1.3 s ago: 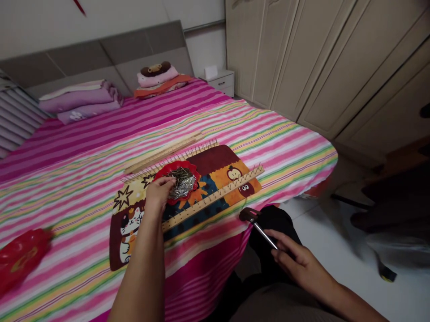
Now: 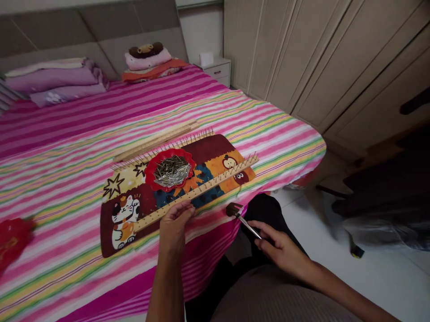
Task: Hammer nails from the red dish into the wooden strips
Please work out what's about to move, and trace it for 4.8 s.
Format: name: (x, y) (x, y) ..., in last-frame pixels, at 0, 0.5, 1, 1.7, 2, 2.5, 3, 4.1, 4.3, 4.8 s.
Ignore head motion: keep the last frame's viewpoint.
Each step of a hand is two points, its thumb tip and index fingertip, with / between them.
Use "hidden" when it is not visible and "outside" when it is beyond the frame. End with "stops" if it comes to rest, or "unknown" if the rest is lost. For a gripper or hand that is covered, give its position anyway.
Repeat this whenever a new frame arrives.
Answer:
small steel-shafted claw hammer: (249, 227) (249, 227) (250, 228) (230, 205) (214, 197) (227, 206) (245, 208) (245, 218) stops
steel nail: hidden (186, 200) (190, 194) (192, 193) hidden hidden hidden hidden hidden hidden
left hand: (194, 208)/(188, 202) (188, 201)/(186, 199) (193, 192)/(192, 192) (193, 194)/(196, 194) (194, 195)/(197, 194) (194, 196)/(196, 194) (170, 173)/(170, 174) (185, 195)/(183, 193) stops
right hand: (255, 239)/(245, 224) (255, 239)/(244, 224) (256, 239)/(245, 224) (239, 216)/(226, 203) (222, 207)/(208, 193) (236, 217)/(224, 202) (252, 220)/(242, 204) (252, 230)/(241, 213) stops

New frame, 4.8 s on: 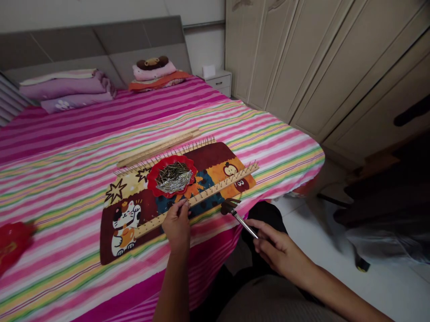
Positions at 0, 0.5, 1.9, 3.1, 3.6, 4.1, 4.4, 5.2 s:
small steel-shafted claw hammer: (246, 226) (224, 215) (242, 222) (241, 226) (240, 229) (239, 230) (239, 230) (204, 213)
left hand: (186, 202)/(186, 200) (188, 203)/(191, 203) (172, 187)/(174, 185) (176, 210)/(174, 203) (183, 214)/(180, 209) (179, 208)/(179, 206) (180, 207)/(180, 204) (182, 207)/(184, 206)
right hand: (253, 240)/(241, 220) (233, 227)/(219, 214) (247, 233)/(237, 216) (247, 238)/(237, 221) (244, 240)/(234, 225) (243, 241)/(234, 227) (243, 242)/(233, 227) (214, 224)/(198, 210)

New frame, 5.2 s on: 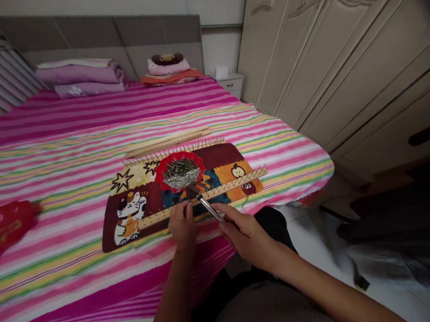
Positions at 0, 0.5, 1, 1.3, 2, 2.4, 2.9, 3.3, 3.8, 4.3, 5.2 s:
small steel-shafted claw hammer: (213, 211) (224, 220) (245, 225) (246, 225) (244, 231) (243, 231) (240, 231) (211, 217) (218, 222) (244, 224) (241, 229)
steel nail: hidden hidden hidden hidden (172, 196) (178, 204) (179, 205) (180, 206) hidden hidden hidden
left hand: (188, 203)/(190, 203) (188, 205)/(189, 204) (173, 178)/(173, 179) (174, 178)/(175, 180) (174, 196)/(171, 195) (179, 205)/(178, 205) (180, 207)/(180, 206) (181, 209)/(183, 207) (181, 210)/(182, 208) (173, 178)/(174, 175) (172, 194)/(167, 186)
right hand: (223, 223)/(207, 207) (234, 234)/(219, 218) (252, 238)/(240, 220) (253, 238)/(241, 219) (248, 245)/(237, 226) (249, 244)/(237, 226) (246, 244)/(234, 227) (222, 230)/(205, 215) (228, 235)/(212, 219) (251, 236)/(240, 219) (248, 243)/(237, 224)

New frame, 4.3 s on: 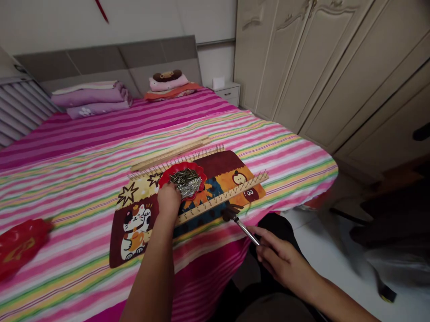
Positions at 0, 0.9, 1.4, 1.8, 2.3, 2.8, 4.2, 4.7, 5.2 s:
small steel-shafted claw hammer: (248, 233) (246, 238) (245, 243) (244, 243) (243, 244) (204, 231) (247, 237) (244, 243) (243, 246)
steel nail: hidden (171, 198) (176, 223) (176, 219) (178, 217) (179, 220) hidden hidden hidden
steel nail: hidden hidden hidden hidden hidden hidden hidden (165, 194) (170, 237)
left hand: (176, 188)/(177, 185) (175, 205)/(171, 197) (176, 228)/(174, 221) (174, 221)/(174, 218) (178, 219)/(177, 217) (177, 222)/(179, 222) (175, 189)/(175, 191) (170, 194)/(165, 191) (170, 243)/(168, 233)
right hand: (255, 244)/(244, 227) (253, 252)/(241, 233) (252, 257)/(239, 239) (251, 257)/(239, 239) (250, 257)/(236, 239) (216, 244)/(198, 231) (254, 250)/(240, 232) (250, 258)/(238, 238) (249, 261)/(236, 243)

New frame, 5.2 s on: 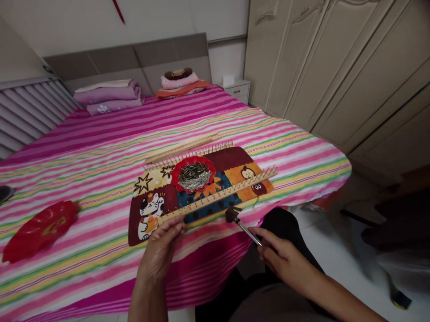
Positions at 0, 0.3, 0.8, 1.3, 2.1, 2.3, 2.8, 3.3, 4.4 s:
small steel-shafted claw hammer: (250, 233) (250, 233) (249, 234) (248, 234) (234, 224) (215, 216) (200, 219) (250, 223) (247, 232)
steel nail: (183, 220) (179, 224) (179, 212) (179, 211) (182, 210) (183, 212) hidden hidden hidden
left hand: (183, 224)/(180, 217) (180, 225)/(177, 224) (181, 213)/(177, 213) (180, 211)/(178, 211) (183, 210)/(183, 211) (183, 212)/(184, 212) (184, 213)/(185, 213) (178, 190)/(179, 188) (175, 210)/(174, 203)
right hand: (255, 246)/(243, 230) (254, 246)/(243, 231) (254, 246)/(243, 230) (251, 246)/(241, 231) (242, 235)/(228, 221) (225, 228)/(210, 216) (210, 227)/(193, 216) (257, 235)/(246, 218) (254, 244)/(242, 228)

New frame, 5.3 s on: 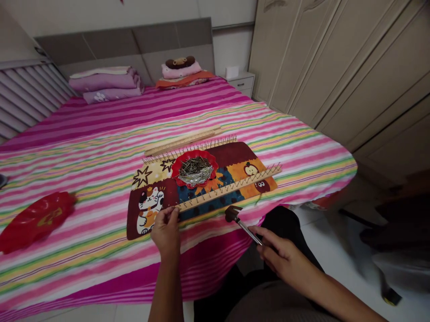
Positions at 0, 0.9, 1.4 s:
small steel-shafted claw hammer: (250, 233) (194, 217) (238, 227)
right hand: (256, 246)/(244, 229) (203, 225)/(185, 213) (246, 239)/(231, 223)

